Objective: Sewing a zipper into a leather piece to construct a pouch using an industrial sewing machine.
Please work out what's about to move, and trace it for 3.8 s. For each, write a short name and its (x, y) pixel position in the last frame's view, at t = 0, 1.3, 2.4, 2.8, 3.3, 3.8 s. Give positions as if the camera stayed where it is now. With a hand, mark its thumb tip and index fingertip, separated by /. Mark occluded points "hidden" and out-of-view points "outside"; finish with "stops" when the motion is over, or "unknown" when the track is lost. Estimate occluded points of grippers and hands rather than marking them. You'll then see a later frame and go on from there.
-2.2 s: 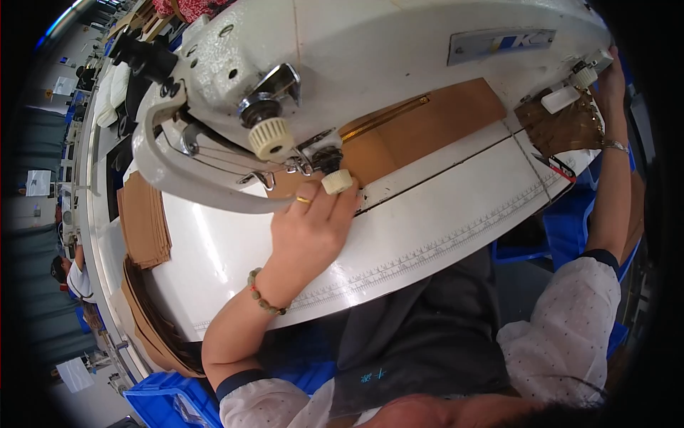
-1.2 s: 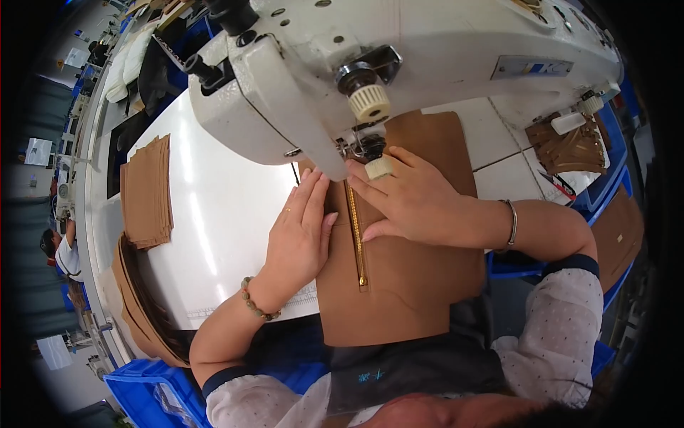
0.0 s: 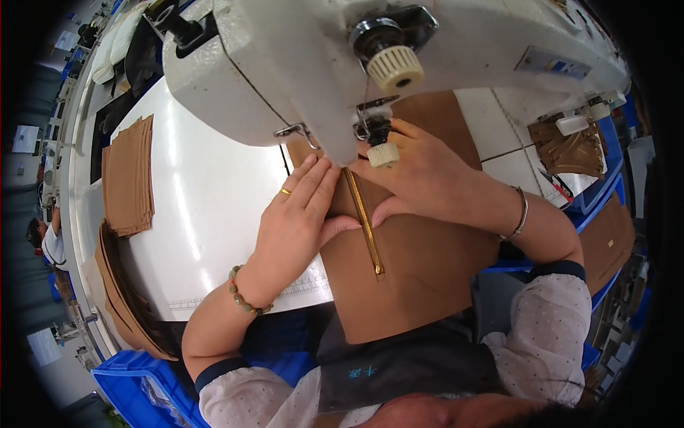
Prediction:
brown leather panel with gold zipper: (401, 225) (395, 217) (398, 209) (396, 200) (396, 193) (393, 191)
left hand: (353, 222)/(332, 167) (351, 220)/(336, 160) (350, 212)/(331, 153) (328, 225)/(318, 183) (352, 275)/(355, 265) (358, 278)/(365, 264)
right hand: (377, 219)/(360, 167) (376, 211)/(362, 164) (378, 210)/(369, 154) (396, 292)/(376, 264) (421, 273)/(389, 246) (424, 280)/(386, 252)

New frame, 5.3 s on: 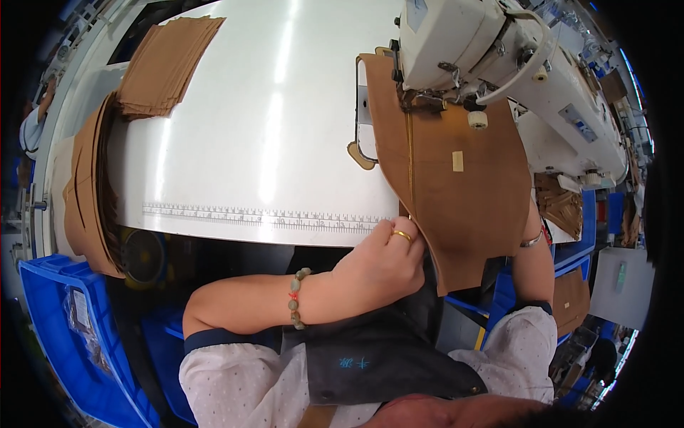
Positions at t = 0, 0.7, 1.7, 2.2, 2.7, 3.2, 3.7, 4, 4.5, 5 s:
brown leather panel with gold zipper: (449, 171) (448, 173) (424, 184) (429, 181) (423, 184) (422, 185) (425, 173) (426, 164) stops
left hand: (398, 259)/(398, 242) (397, 260)/(398, 242) (352, 259)/(357, 250) (380, 235)/(393, 167) (381, 239)/(393, 162) (384, 240)/(392, 168) (383, 208)/(391, 136) (385, 188)/(387, 123) (388, 185)/(389, 117) (384, 170)/(387, 123)
right hand: (476, 155)/(467, 136) (474, 191)/(472, 163) (394, 267)/(398, 232) (399, 264)/(402, 228) (404, 231)/(410, 161) (406, 229)/(413, 162) (404, 200)/(410, 136) (401, 178)/(411, 123) (403, 179)/(413, 127) (403, 184)/(413, 137)

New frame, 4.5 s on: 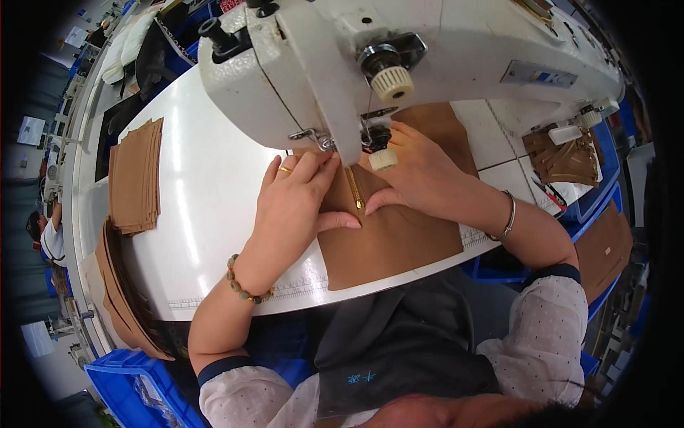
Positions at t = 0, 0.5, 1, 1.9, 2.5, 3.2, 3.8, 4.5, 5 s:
brown leather panel with gold zipper: (385, 187) (386, 188) (383, 183) (380, 172) (380, 172) (396, 181) (399, 181) (389, 185) (391, 181)
left hand: (354, 227)/(331, 157) (345, 214)/(329, 167) (288, 231)/(287, 192) (330, 236)/(345, 221) (334, 248)/(332, 242) (335, 247)/(331, 243) (337, 249)/(333, 244) (320, 261)/(320, 255) (347, 238)/(332, 187)
right hand: (370, 212)/(360, 156) (371, 218)/(364, 166) (376, 285)/(357, 226) (402, 232)/(379, 223) (380, 221)/(365, 194) (466, 157)/(451, 150) (454, 214)/(437, 196) (386, 236)/(359, 211) (382, 238)/(363, 210)

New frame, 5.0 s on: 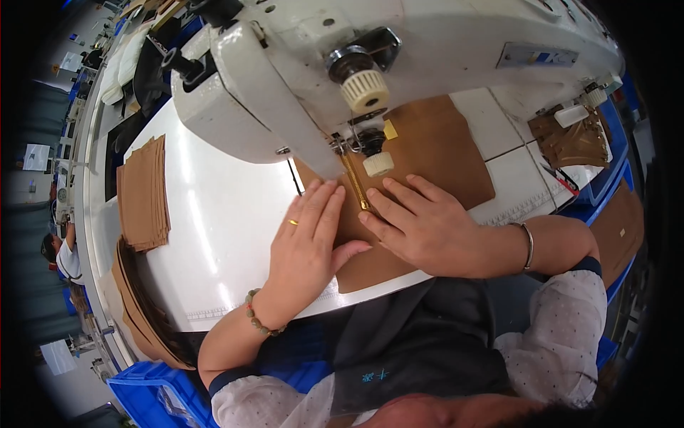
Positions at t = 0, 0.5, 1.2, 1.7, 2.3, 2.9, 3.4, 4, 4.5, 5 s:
brown leather panel with gold zipper: (395, 180) (395, 181) (395, 175) (386, 180) (376, 176) (383, 182) (369, 170) (373, 173) (371, 174) (380, 171)
left hand: (356, 241)/(336, 191) (371, 249)/(346, 194) (372, 243)/(353, 193) (360, 209)/(337, 166) (362, 206)/(341, 165) (363, 222)/(346, 176) (362, 219)/(342, 174) (356, 204)/(334, 166) stops
right hand: (391, 239)/(370, 211) (386, 241)/(377, 208) (389, 236)/(374, 199) (375, 207)/(374, 177) (375, 202)/(377, 174) (377, 162)/(372, 150) (373, 206)/(366, 175) (368, 195)/(357, 163) (366, 193)/(358, 161) (372, 169)/(365, 141)

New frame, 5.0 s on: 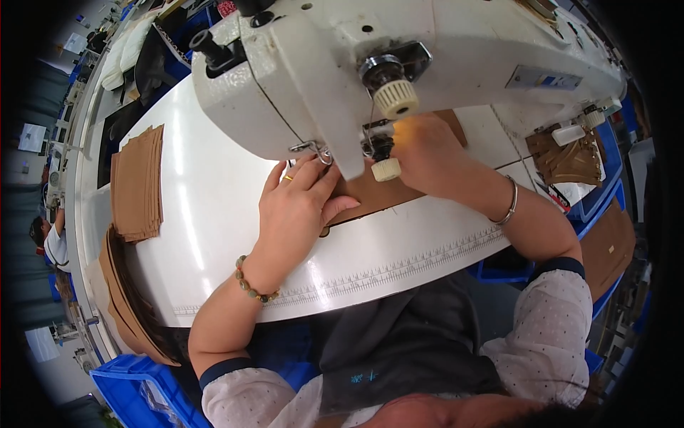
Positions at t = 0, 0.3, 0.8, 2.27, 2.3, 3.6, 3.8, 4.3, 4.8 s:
brown leather panel with gold zipper: (379, 177) (404, 181) (406, 194) (415, 191) (414, 194) (418, 177) (416, 177) (398, 246) (387, 267)
left hand: (353, 204)/(334, 167) (348, 207)/(331, 170) (357, 230)/(340, 180) (354, 215)/(335, 164) (354, 215)/(335, 164) (359, 216)/(338, 164) (359, 224)/(339, 167) (358, 312)/(343, 262) (357, 329)/(334, 289)
right hand: (371, 174)/(367, 146) (396, 207)/(394, 192) (377, 225)/(363, 176) (378, 203)/(366, 165) (380, 188)/(370, 151) (619, 100)/(615, 92) (621, 84)/(615, 77) unknown

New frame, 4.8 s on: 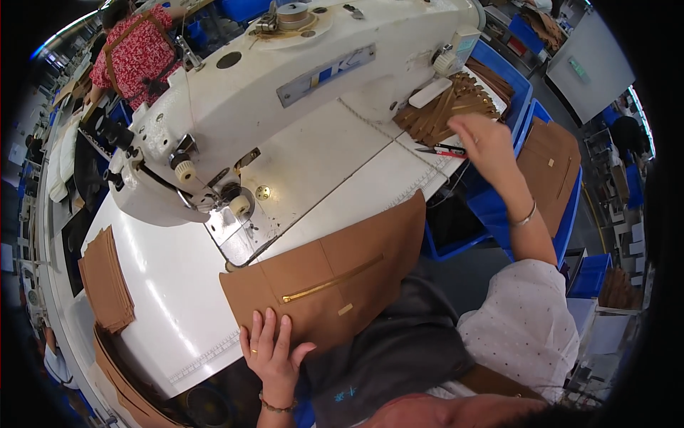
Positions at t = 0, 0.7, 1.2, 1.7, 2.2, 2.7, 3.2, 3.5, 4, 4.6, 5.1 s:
brown leather panel with gold zipper: (331, 284) (327, 288) (324, 284) (331, 282) (546, 149) (546, 176) stops
red and black thread snips: (445, 151) (290, 271) (317, 238) (346, 200) (346, 200) (346, 200) (346, 200) (342, 201) (376, 147) (382, 149) (382, 149)
loose brown zipper: hidden hidden hidden hidden hidden hidden (482, 104) (381, 202) (411, 183) (353, 276) (362, 267)
small brown fabric piece: (106, 280) (106, 280) (106, 280) (106, 280) (106, 280) (106, 280) (106, 280) (103, 282) (102, 269) (300, 299) (306, 271)
left hand: (317, 343)/(283, 317) (297, 322)/(284, 309) (294, 324)/(285, 309) (281, 332)/(268, 315) (207, 342)/(188, 331) (209, 336)/(192, 327) (207, 326)/(193, 316) (126, 295)/(121, 291) (101, 287)/(100, 291) (255, 299)/(280, 283) (280, 292)/(309, 272)
right hand: (459, 124)/(457, 115) (313, 271)/(308, 263) (292, 249)/(289, 240) (307, 286)/(308, 248) (587, 151)/(581, 153) (466, 101)/(458, 91) (484, 99)/(481, 85) (380, 205)/(373, 194) (401, 178)/(394, 165) (344, 259)/(322, 249) (337, 263)/(317, 237)

